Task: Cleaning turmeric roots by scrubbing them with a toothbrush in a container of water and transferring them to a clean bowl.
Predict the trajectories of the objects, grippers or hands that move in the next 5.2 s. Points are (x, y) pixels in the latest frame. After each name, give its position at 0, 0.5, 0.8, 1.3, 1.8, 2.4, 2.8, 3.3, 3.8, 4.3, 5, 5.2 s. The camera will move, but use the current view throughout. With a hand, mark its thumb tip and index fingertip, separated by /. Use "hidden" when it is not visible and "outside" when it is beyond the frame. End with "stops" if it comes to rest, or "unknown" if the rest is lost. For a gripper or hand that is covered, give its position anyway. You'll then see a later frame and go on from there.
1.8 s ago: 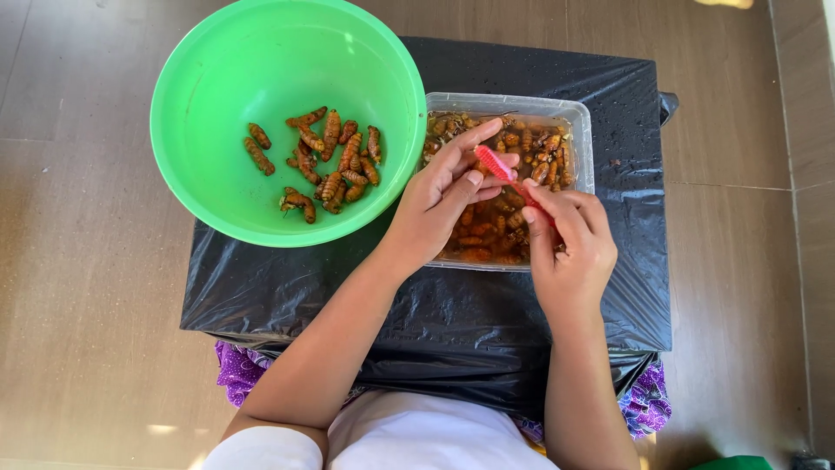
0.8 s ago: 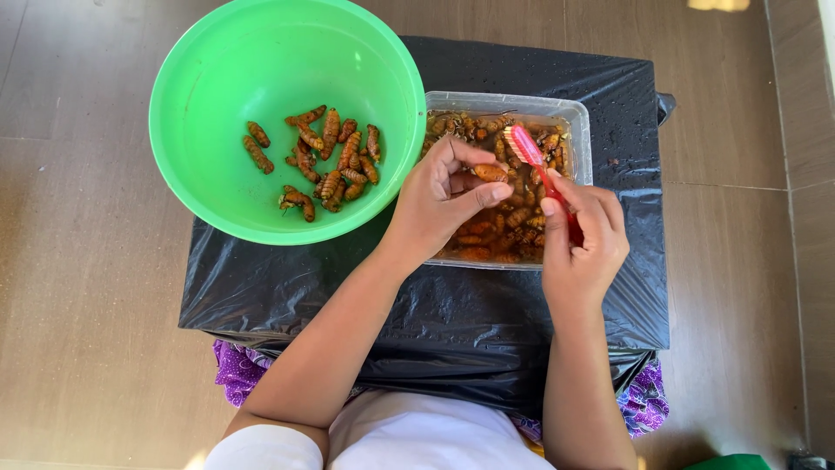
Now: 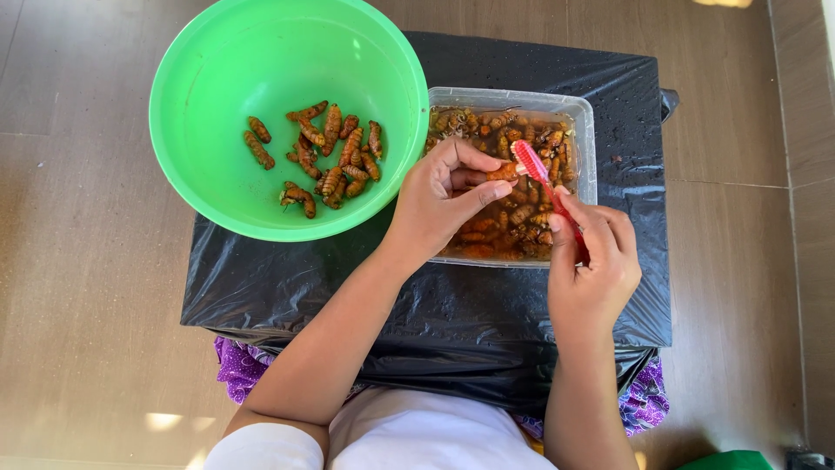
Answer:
red toothbrush: (551, 192) (545, 198) (551, 197) (553, 188) (547, 193) (551, 188) (546, 199) (535, 194) (552, 191) (525, 198) (549, 194) (551, 186)
left hand: (507, 187)/(493, 166) (503, 184)/(487, 170) (503, 186)/(493, 148) (505, 186)/(491, 152) (506, 189)/(488, 153) (505, 187)/(485, 148) (504, 182)/(482, 130) (504, 184)/(482, 124) (506, 184)/(488, 127) (508, 183)/(490, 127) (503, 186)/(485, 167) (498, 184)/(477, 173)
right hand: (561, 211)/(565, 195) (552, 218)/(557, 203) (556, 217)/(560, 200) (561, 211)/(567, 195) (556, 213)/(562, 195) (556, 210)/(561, 193) (555, 214)/(557, 196) (547, 210)/(549, 192) (562, 209)/(563, 189) (535, 214)/(540, 196) (557, 208)/(558, 191) (559, 203)/(562, 188)

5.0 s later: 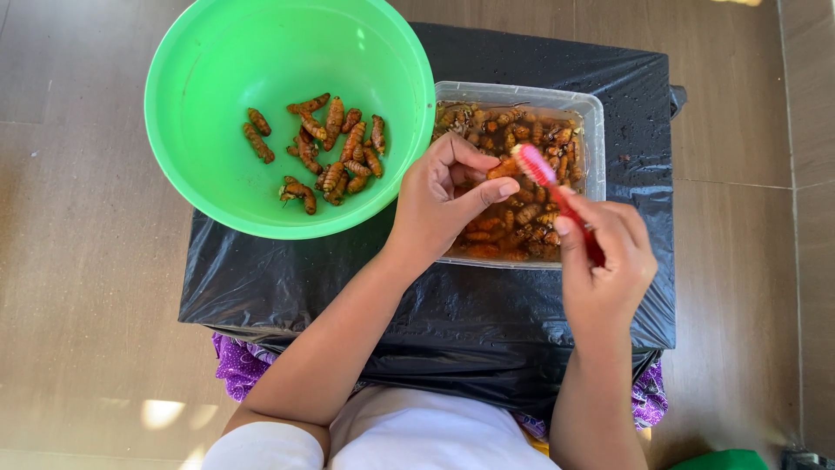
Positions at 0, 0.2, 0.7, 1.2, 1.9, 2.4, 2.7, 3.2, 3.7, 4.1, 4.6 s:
red toothbrush: (557, 195) (560, 187) (553, 194) (559, 179) (547, 180) (549, 180) (533, 193) (549, 175) (548, 179) (547, 190) (557, 169)
orange turmeric root: (505, 168) (505, 170) (502, 166) (524, 173) (512, 157) (510, 160) (497, 144) (502, 163) (498, 166) (494, 145) (491, 146)
left hand: (511, 186)/(493, 166) (505, 183)/(484, 172) (511, 175)/(491, 119) (522, 184)/(508, 108) (501, 174)/(498, 108) (498, 177)/(508, 141) (484, 154)/(508, 115) (491, 173)/(514, 131) (494, 175)/(502, 106) (481, 150)/(491, 124) (493, 154)/(495, 121)
right hand: (565, 209)/(566, 192) (567, 204)/(570, 190) (562, 214)/(565, 197) (566, 204)/(571, 186) (552, 209)/(561, 184) (555, 207)/(563, 183) (541, 222)/(549, 196) (556, 204)/(564, 182) (558, 201)/(562, 181) (556, 209)/(559, 189) (565, 191)/(571, 170)

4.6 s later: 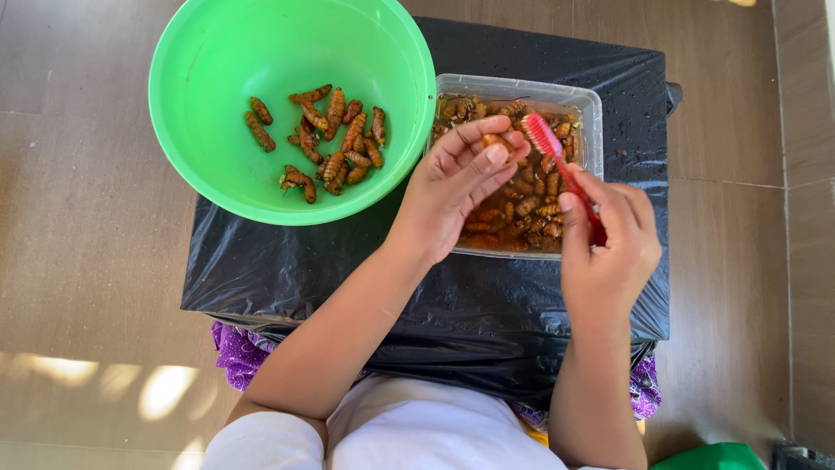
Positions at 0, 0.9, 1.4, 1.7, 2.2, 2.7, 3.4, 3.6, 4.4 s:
red toothbrush: (562, 167) (557, 185) (560, 177) (560, 176) (557, 184) (566, 174) (563, 173) (533, 190) (564, 176)
orange turmeric root: (497, 144) (507, 164) (516, 159) (513, 160) (516, 156) stops
left hand: (500, 151)/(502, 118) (491, 174)/(514, 154) (506, 172)/(510, 111) (503, 173)/(501, 101) (514, 163)/(506, 150) (509, 164)/(500, 151) (509, 177)/(473, 84) (503, 181)/(472, 83) (513, 163)/(497, 153)
right hand: (570, 189)/(576, 169) (568, 210)/(570, 190) (572, 203)/(576, 182) (567, 202)/(574, 184) (562, 202)/(568, 184) (571, 198)/(576, 182) (570, 202)/(579, 178) (541, 216)/(546, 188) (567, 199)/(576, 182)

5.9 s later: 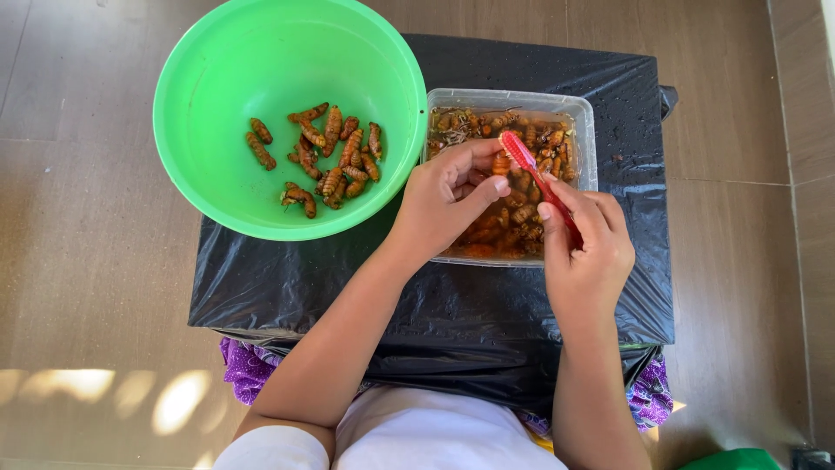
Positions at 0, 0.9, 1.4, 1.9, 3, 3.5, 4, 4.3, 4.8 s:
red toothbrush: (541, 184) (530, 189) (527, 176) (493, 179) (537, 163) (544, 160) (539, 175) (534, 182) (540, 188)
orange turmeric root: (501, 163) hidden hidden (360, 146) (378, 173) stops
orange turmeric root: hidden hidden hidden hidden hidden hidden (481, 182) (494, 165) (500, 170)
left hand: (506, 183)/(506, 143) (477, 192)/(484, 181) (474, 173)/(486, 154) (356, 160)/(360, 137) (452, 191)/(475, 171) (482, 166)/(483, 157) (498, 185)/(506, 154) (487, 171)/(499, 150) (497, 183)/(502, 150)
right hand: (546, 200)/(553, 183) (542, 211)/(543, 189) (538, 198)/(542, 175) (509, 201)/(505, 179) (549, 195)/(550, 169) (556, 196)/(557, 166) (549, 204)/(548, 174) (548, 210)/(545, 184) (553, 213)/(550, 187)

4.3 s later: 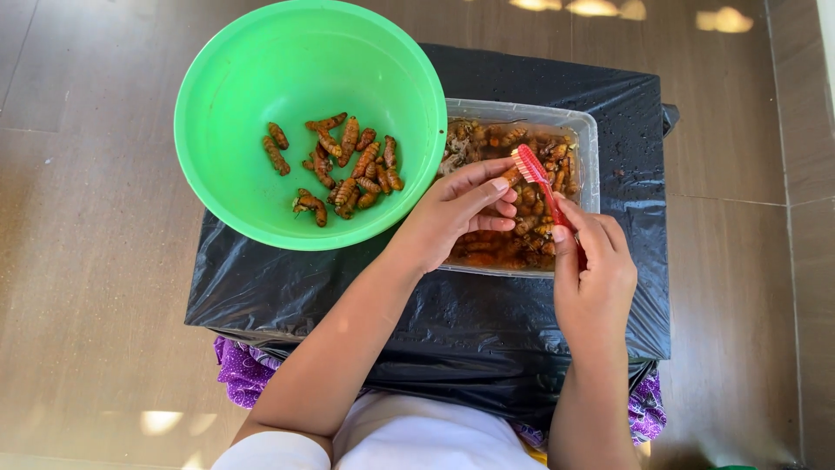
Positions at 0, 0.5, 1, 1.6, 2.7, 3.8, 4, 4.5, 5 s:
left hand: (503, 183)/(515, 163) (513, 196)/(518, 163) (516, 195)/(511, 153) (520, 192)/(516, 153) (521, 196)/(515, 161) (523, 203)/(514, 157) (518, 202)/(512, 162) (521, 200)/(518, 163) (515, 190)/(518, 163)

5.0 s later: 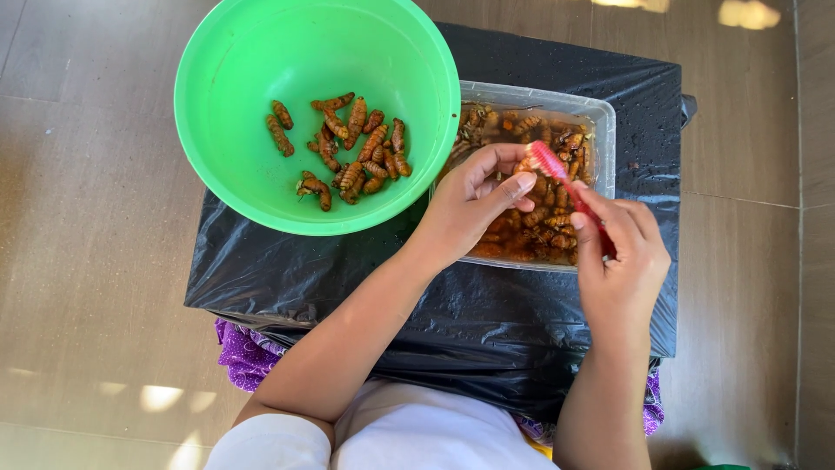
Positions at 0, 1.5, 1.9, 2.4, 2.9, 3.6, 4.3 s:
red toothbrush: (571, 191) (559, 189) (575, 185) (590, 179) (595, 155) (572, 176) (565, 200)
orange turmeric root: (524, 167) (518, 169) (525, 187) (524, 182) (529, 158) (544, 171) (536, 157)
left hand: (532, 179)/(535, 152) (512, 175)/(539, 147) (510, 171)/(530, 138) (518, 194)/(522, 180) (523, 172)/(542, 143) (525, 179)/(534, 138) (527, 180)/(526, 129)
right hand: (579, 209)/(583, 190) (570, 209)/(574, 187) (585, 207)/(587, 184) (596, 203)/(601, 181) (603, 176)/(609, 155) (580, 203)/(586, 179) (575, 226)/(578, 204)

